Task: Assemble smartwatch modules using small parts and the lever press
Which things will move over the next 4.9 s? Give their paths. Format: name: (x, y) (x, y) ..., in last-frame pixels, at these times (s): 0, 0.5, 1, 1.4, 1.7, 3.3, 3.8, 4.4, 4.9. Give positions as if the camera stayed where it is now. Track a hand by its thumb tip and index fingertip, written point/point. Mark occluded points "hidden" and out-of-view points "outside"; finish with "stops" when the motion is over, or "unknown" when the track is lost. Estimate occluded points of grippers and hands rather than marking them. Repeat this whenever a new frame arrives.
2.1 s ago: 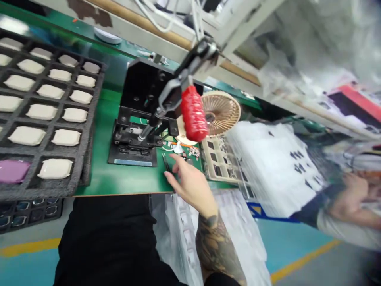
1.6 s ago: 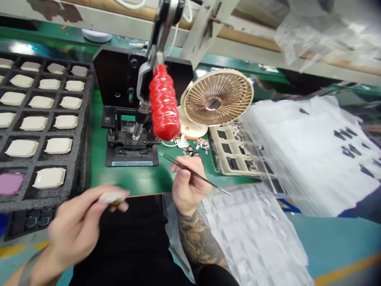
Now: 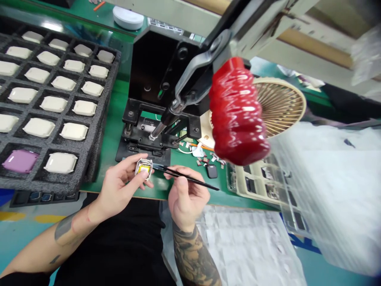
black tweezers: (186, 177) outside (191, 186) (189, 182) stops
smartwatch module with yellow battery: (143, 168) (154, 178) (152, 178) (149, 176) (150, 177) hidden hidden (154, 176) (152, 173)
white watch back cover: hidden hidden hidden hidden hidden hidden outside (265, 280) (152, 170)
left hand: (149, 170)/(150, 157) (157, 179)/(156, 164) (157, 186)/(155, 171) (153, 184)/(151, 169) (152, 182)/(151, 169) unknown
right hand: (178, 175)/(178, 171) outside (191, 189)/(179, 179) (283, 175)/(276, 167) (272, 170)/(266, 165) (185, 218)/(189, 204) outside/(235, 283) (260, 283)/(260, 273) (158, 181)/(156, 169)

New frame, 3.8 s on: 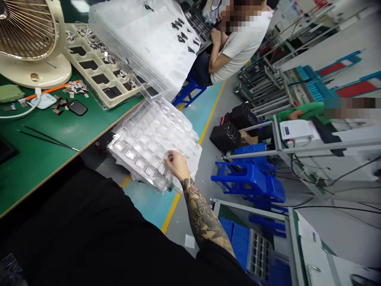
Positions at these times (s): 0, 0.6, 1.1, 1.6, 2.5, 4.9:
white watch back cover: (168, 158) (160, 140) outside outside outside hidden
right hand: (166, 160)/(167, 154) (159, 144)/(157, 139) outside outside unknown

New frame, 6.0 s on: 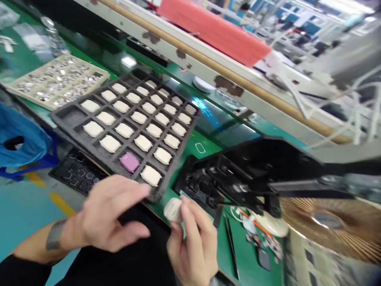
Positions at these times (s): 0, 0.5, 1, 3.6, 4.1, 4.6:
black tweezers: (232, 246) (232, 246) (232, 246) (232, 246) (232, 246) (224, 228)
black foam tray of white-backed watches: (134, 126) (134, 126) (133, 126) hidden (306, 153) (306, 153)
smartwatch module with yellow battery: (174, 211) (72, 115) (72, 113) hidden hidden hidden
white watch back cover: (174, 210) (72, 114) (72, 112) hidden hidden hidden
left hand: (137, 212)/(146, 190) (69, 112)/(68, 107) (61, 122)/(56, 108) unknown
right hand: (176, 216)/(183, 203) (151, 201)/(153, 191) (151, 194)/(153, 190) (197, 220)/(193, 212) (208, 247)/(213, 237) (223, 246)/(222, 227)

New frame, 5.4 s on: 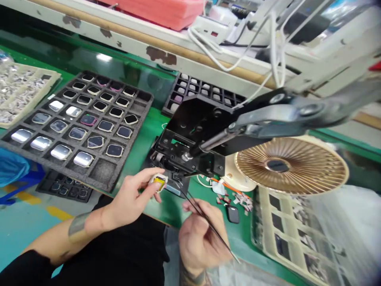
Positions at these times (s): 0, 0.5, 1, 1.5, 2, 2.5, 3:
black tweezers: (207, 222) (190, 213) (201, 211) (259, 262) (304, 270) (197, 211) (197, 211)
smartwatch module with yellow battery: (158, 183) (163, 185) (162, 185) (157, 181) (166, 192) (167, 195) (167, 197)
left hand: (157, 183)/(162, 170) (164, 192)/(168, 179) (164, 190)/(167, 175) (160, 181)/(159, 168) (163, 195)/(161, 185) unknown
right hand: (198, 214)/(200, 204) (179, 204)/(178, 198) (199, 209)/(192, 203) (252, 250)/(232, 250) (299, 267)/(300, 253) (295, 245)/(276, 226) (316, 241)/(305, 240)

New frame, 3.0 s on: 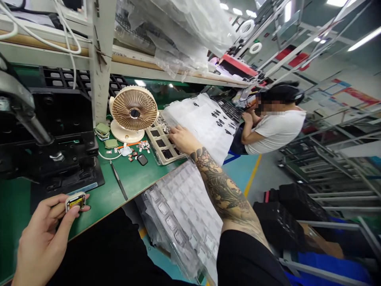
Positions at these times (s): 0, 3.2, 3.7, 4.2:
smartwatch module with yellow battery: (76, 203) hidden (71, 201) (67, 199)
white watch back cover: hidden (170, 198) (172, 201) (106, 194)
right hand: (173, 138)/(172, 141) (172, 199)/(169, 194) (178, 202)/(172, 196) (110, 199)/(102, 188)

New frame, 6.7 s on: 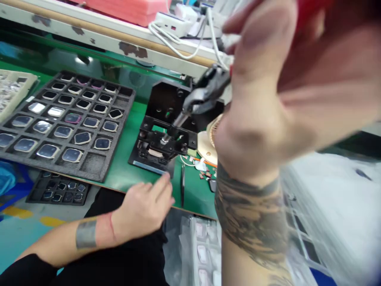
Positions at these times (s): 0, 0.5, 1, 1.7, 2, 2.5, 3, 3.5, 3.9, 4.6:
black tweezers: (183, 184) (183, 184) (186, 193) (200, 198) (184, 187) (186, 186) (193, 202) (183, 196) (181, 182) (178, 184)
smartwatch module with yellow battery: (102, 144) (104, 141) (110, 149) (147, 167) (140, 166) (142, 168) (154, 168) (153, 169) (153, 172) (154, 173)
left hand: (164, 194)/(170, 182) (105, 144)/(104, 139) (109, 146)/(113, 142) (147, 168)/(150, 169) (139, 169)/(143, 168) (141, 171)/(146, 169) (155, 166)/(157, 158) (159, 170)/(155, 165) (158, 174)/(156, 166) (156, 177)/(156, 166)

